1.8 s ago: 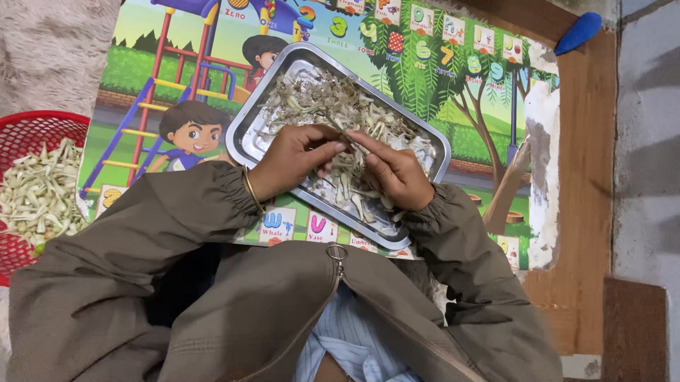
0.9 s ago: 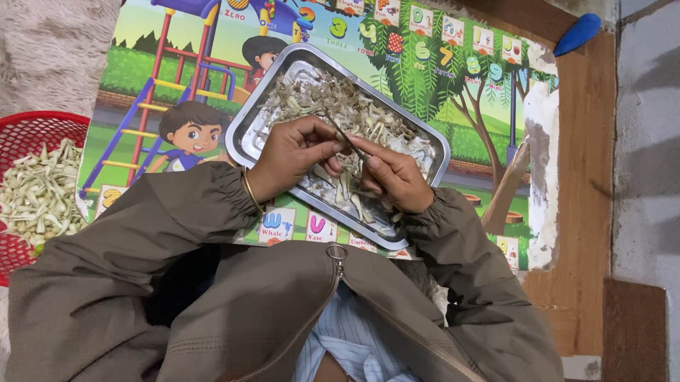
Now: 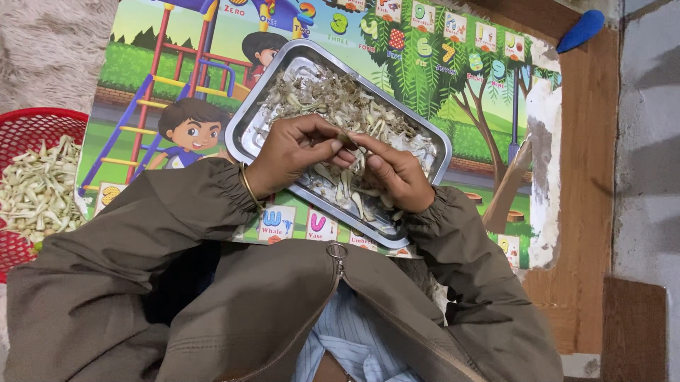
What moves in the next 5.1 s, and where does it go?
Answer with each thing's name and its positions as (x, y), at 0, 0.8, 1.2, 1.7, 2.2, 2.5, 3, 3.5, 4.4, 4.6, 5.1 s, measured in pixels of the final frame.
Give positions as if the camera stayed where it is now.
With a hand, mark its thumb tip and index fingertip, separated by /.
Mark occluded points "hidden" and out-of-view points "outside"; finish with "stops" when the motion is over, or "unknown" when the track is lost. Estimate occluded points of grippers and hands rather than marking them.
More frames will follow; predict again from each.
yellow-handled kitchen knife: (353, 143) (380, 133) (373, 135) (368, 138) (354, 146) (353, 148) (371, 140) (378, 140) (357, 146) (358, 142) (276, 201)
small pale vegetable shoot: (344, 137) (342, 128) (348, 142) (351, 148) (351, 153) (350, 155) (353, 144) (353, 146) (348, 149) (349, 148) (235, 192)
left hand: (339, 143)/(343, 136) (336, 131)/(341, 122) (339, 141)/(347, 135) (342, 150)/(357, 138) (345, 160)/(358, 148) (346, 161)/(360, 149) (345, 154)/(357, 141) (349, 160)/(356, 137) (347, 160)/(353, 139) (347, 156)/(357, 141) (231, 199)/(232, 196)
right hand: (372, 162)/(352, 140) (389, 147)/(374, 115) (389, 151)/(369, 129) (386, 154)/(362, 138) (376, 162)/(358, 136) (371, 163)/(357, 129) (386, 153)/(369, 128) (390, 150)/(376, 119) (370, 163)/(354, 130) (380, 158)/(361, 134) (308, 222)/(288, 191)

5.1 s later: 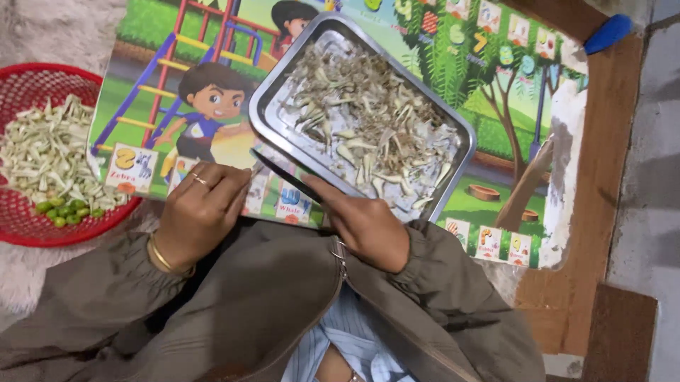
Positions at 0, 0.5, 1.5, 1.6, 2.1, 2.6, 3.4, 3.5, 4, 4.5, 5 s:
yellow-handled kitchen knife: (297, 183) (261, 180) (294, 177) (324, 173) (480, 125) (466, 107) (405, 120) (405, 123) (411, 128) (382, 145) (382, 144)
small pale vegetable shoot: (255, 170) (234, 164) hidden hidden hidden hidden hidden hidden hidden hidden hidden
small pale vegetable shoot: hidden hidden hidden hidden hidden hidden (384, 131) (386, 129) (388, 131) (374, 113) (385, 127)
left hand: (250, 176)/(252, 174) (237, 174)/(239, 178) unknown
right hand: (329, 208)/(311, 174) (292, 215)/(267, 178) (333, 210)/(314, 188) (354, 205)/(340, 179) (461, 140)/(477, 118) (458, 123)/(468, 100) (395, 143)/(394, 142) (389, 142)/(390, 143) (389, 143)/(384, 139) (399, 153)/(401, 101) (402, 154)/(393, 110)

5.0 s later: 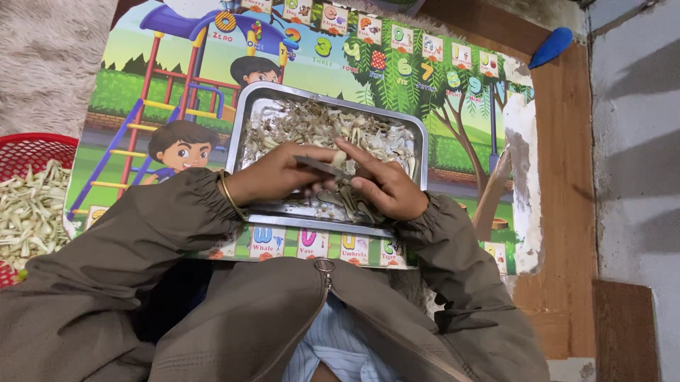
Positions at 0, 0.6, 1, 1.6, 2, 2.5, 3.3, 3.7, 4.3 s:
yellow-handled kitchen knife: (339, 173) (341, 171) (350, 152) (347, 162) (339, 166) (338, 166) (341, 162) (338, 165) (344, 159)
left hand: (326, 173)/(349, 152) (327, 167)/(353, 150) (327, 169)/(353, 152) (324, 166)/(349, 151) (323, 166)/(345, 154) (321, 163)/(343, 151) (323, 159)/(347, 149) (320, 157)/(341, 144) (326, 163)/(348, 148)
right hand: (358, 180)/(344, 142) (358, 178)/(349, 136) (367, 167)/(346, 142) (360, 173)/(346, 138) (354, 176)/(342, 139) (352, 177)/(343, 138) (357, 175)/(344, 140) stops

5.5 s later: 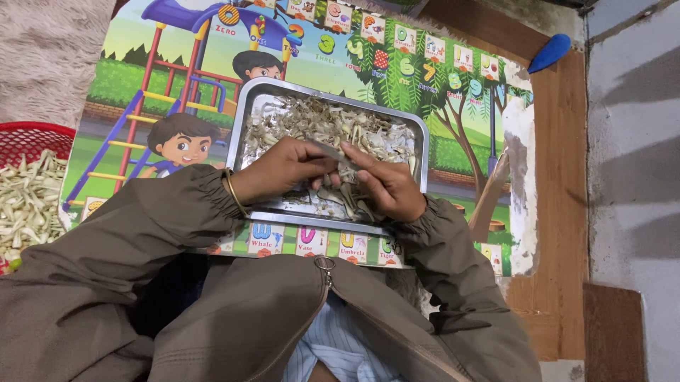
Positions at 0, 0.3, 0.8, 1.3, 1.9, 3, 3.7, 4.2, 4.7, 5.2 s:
yellow-handled kitchen knife: (344, 159) (344, 164) (356, 160) (354, 157) (362, 152) (346, 166) (362, 153) (359, 159) (342, 165) (349, 160)
left hand: (332, 165)/(349, 155) (335, 163)/(354, 156) (334, 161)/(358, 149) (335, 169)/(361, 151) (334, 168)/(363, 148) (332, 162)/(360, 151) (331, 159)/(360, 151) (335, 161)/(350, 150) (332, 165)/(346, 146) (332, 167)/(346, 143)
right hand: (364, 175)/(349, 150) (365, 177)/(355, 141) (369, 174)/(353, 146) (368, 171)/(353, 143) (373, 170)/(354, 145) (361, 177)/(353, 141) (373, 170)/(357, 141) (373, 170)/(357, 146) (360, 176)/(354, 138) (365, 175)/(355, 138)

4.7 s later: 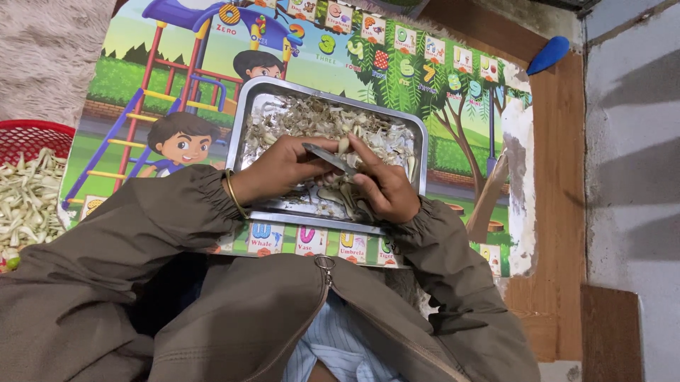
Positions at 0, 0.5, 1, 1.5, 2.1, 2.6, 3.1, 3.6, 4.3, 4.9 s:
yellow-handled kitchen knife: (342, 164) (349, 160) (339, 169) (339, 171) (355, 156) (351, 159) (346, 164) (346, 162) (346, 160) (359, 152)
small pale vegetable shoot: (343, 144) (342, 144) (344, 150) (343, 153) (342, 158) (340, 157) (344, 150) (344, 172) (337, 158) (337, 153)
right hand: (360, 176)/(354, 138) (365, 175)/(355, 138) (359, 180)/(354, 140) (359, 180)/(356, 138) (368, 172)/(352, 140) (363, 173)/(348, 143) (367, 175)/(356, 141) (362, 176)/(344, 156) (363, 175)/(348, 148) (374, 167)/(359, 145)

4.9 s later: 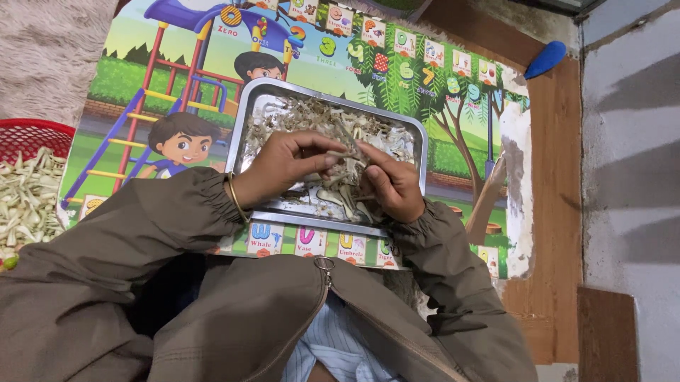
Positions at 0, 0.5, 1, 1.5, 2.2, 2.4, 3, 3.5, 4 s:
left hand: (333, 160)/(343, 147) (328, 147)/(334, 140) (336, 167)/(336, 153) (336, 166)/(338, 152) (336, 174)/(342, 158) (335, 173)/(345, 155) (336, 174)/(351, 151) (334, 172)/(353, 150) (333, 169)/(352, 151)
right hand: (374, 169)/(360, 147) (373, 174)/(365, 137) (368, 175)/(356, 147) (369, 174)/(357, 146) (367, 174)/(357, 144) (370, 170)/(366, 135) (371, 173)/(361, 145) (369, 174)/(365, 136) (362, 177)/(356, 143)

